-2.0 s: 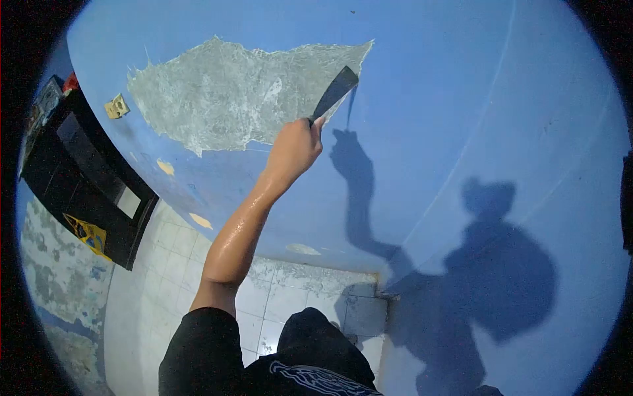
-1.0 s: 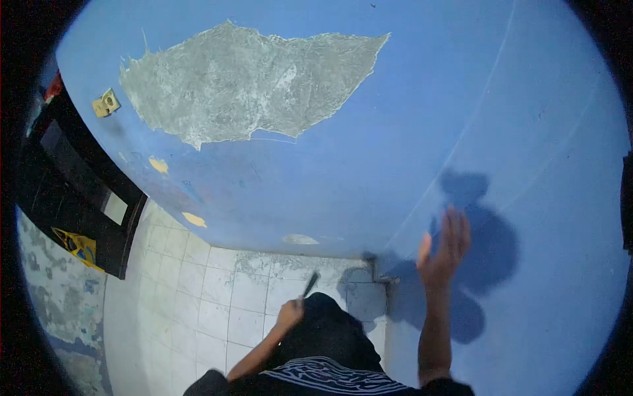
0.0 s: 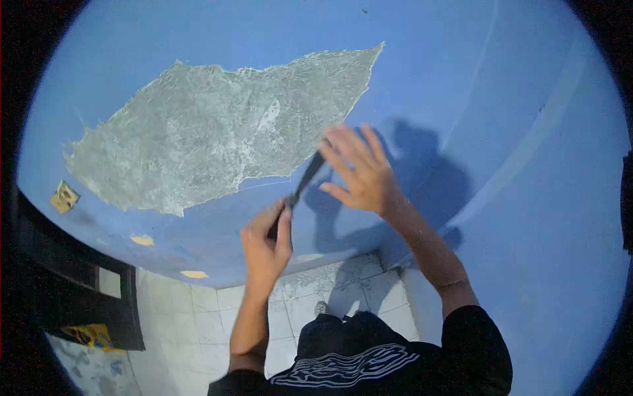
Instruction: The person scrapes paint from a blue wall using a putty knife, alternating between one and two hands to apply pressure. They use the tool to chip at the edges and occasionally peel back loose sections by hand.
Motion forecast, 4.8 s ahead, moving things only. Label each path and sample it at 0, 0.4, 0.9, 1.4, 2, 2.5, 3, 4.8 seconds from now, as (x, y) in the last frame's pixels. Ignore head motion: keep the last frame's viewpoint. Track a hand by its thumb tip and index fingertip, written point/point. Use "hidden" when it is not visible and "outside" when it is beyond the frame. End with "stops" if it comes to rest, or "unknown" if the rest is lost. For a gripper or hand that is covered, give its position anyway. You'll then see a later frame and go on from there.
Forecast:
black-handled putty knife: (298, 192) (298, 138) (335, 115) (333, 120) (339, 114) (349, 97) (348, 114) (329, 113)
left hand: (287, 212)/(284, 201) (290, 150)/(288, 143) (334, 122)/(321, 130) (324, 115)/(321, 115) (341, 95)/(336, 113) (355, 45)/(347, 79) (319, 72)/(335, 120) (263, 96)/(263, 104)
right hand: (324, 181)/(326, 138) (282, 139)/(290, 127) (307, 103)/(325, 110) (298, 122)/(313, 115) (299, 127)/(312, 124) (299, 98)/(321, 99) (308, 123)/(333, 120) (317, 85)/(333, 102)

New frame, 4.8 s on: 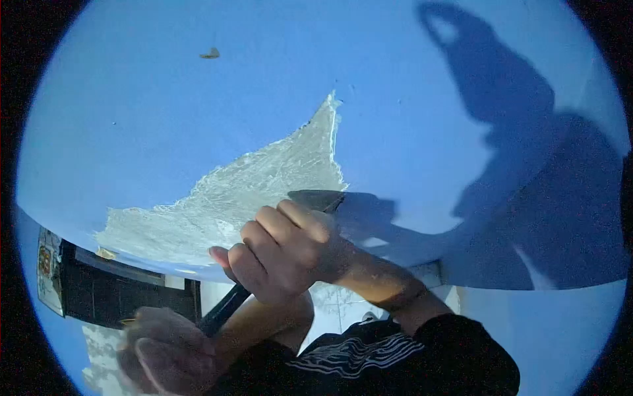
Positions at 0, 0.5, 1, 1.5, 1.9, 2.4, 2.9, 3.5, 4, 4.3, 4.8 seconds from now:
black-handled putty knife: (260, 271) (263, 276) (268, 271) (288, 282) (279, 319) (266, 298) (310, 299) (277, 329) (220, 335) (214, 338) (219, 355)
left hand: (157, 295)/(164, 300) (157, 340)/(154, 343) (168, 349)/(186, 345) (187, 334)/(206, 342) (213, 388)/(227, 388) (204, 352)/(213, 354) (273, 323)/(262, 334) (231, 323)/(255, 335) (162, 352)/(201, 352) (164, 364)/(201, 356) (176, 385)/(214, 365)
right hand: (218, 248)/(261, 253) (224, 245)/(259, 243) (231, 250)/(270, 252) (268, 238)/(310, 253) (258, 277)/(297, 289) (242, 251)/(274, 258) (311, 262)/(322, 265) (353, 322)/(372, 293) (425, 373)/(429, 372) (423, 367)/(425, 369) (444, 356)/(436, 358)

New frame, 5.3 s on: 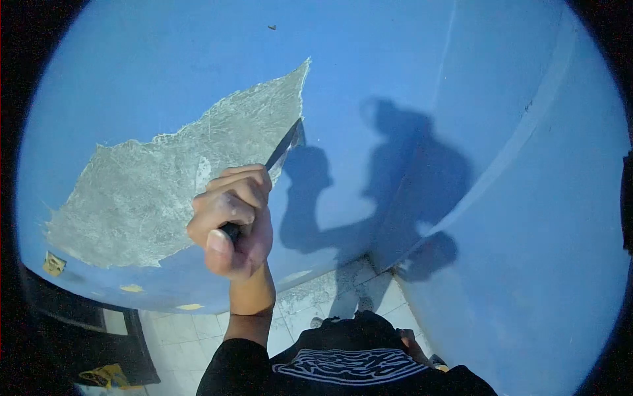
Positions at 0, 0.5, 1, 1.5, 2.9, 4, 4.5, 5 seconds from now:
black-handled putty knife: (266, 169) (247, 177) (236, 182) (246, 192) hidden (279, 279) (258, 241) (248, 178)
left hand: (213, 236)/(241, 227) (197, 250)/(233, 230) (173, 250)/(213, 234) (178, 284)/(232, 253) (288, 198)/(296, 209) (235, 303)/(256, 305) (251, 266)/(254, 244) (233, 208)/(238, 193)
right hand: (400, 325)/(396, 332) (401, 325)/(399, 330) (396, 329)/(395, 333) (397, 326)/(395, 329) (395, 326)/(394, 322) (317, 252)/(307, 246) (300, 211)/(311, 193) (221, 164)/(240, 153)

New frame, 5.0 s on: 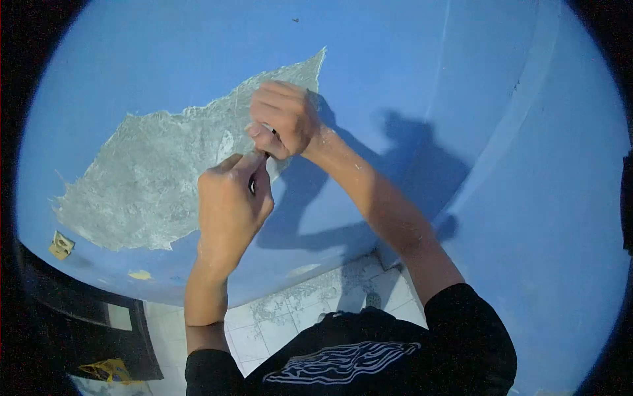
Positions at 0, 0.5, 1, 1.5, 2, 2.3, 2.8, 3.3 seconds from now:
black-handled putty knife: (272, 142) (285, 123) (283, 117) (277, 116) (283, 123) (296, 122) (277, 113) (276, 116)
left hand: (257, 168)/(263, 155) (261, 149)/(268, 143) (255, 153)/(251, 144) (255, 132)/(257, 132) (264, 150)/(267, 146) (281, 131)/(281, 128) (254, 147)/(253, 135) (256, 153)/(244, 142)
right hand: (250, 128)/(265, 122) (263, 143)/(282, 123) (263, 126)/(289, 112) (249, 122)/(281, 109) (259, 138)/(286, 114) (281, 109)/(301, 113) (251, 122)/(285, 107) (251, 126)/(286, 104)

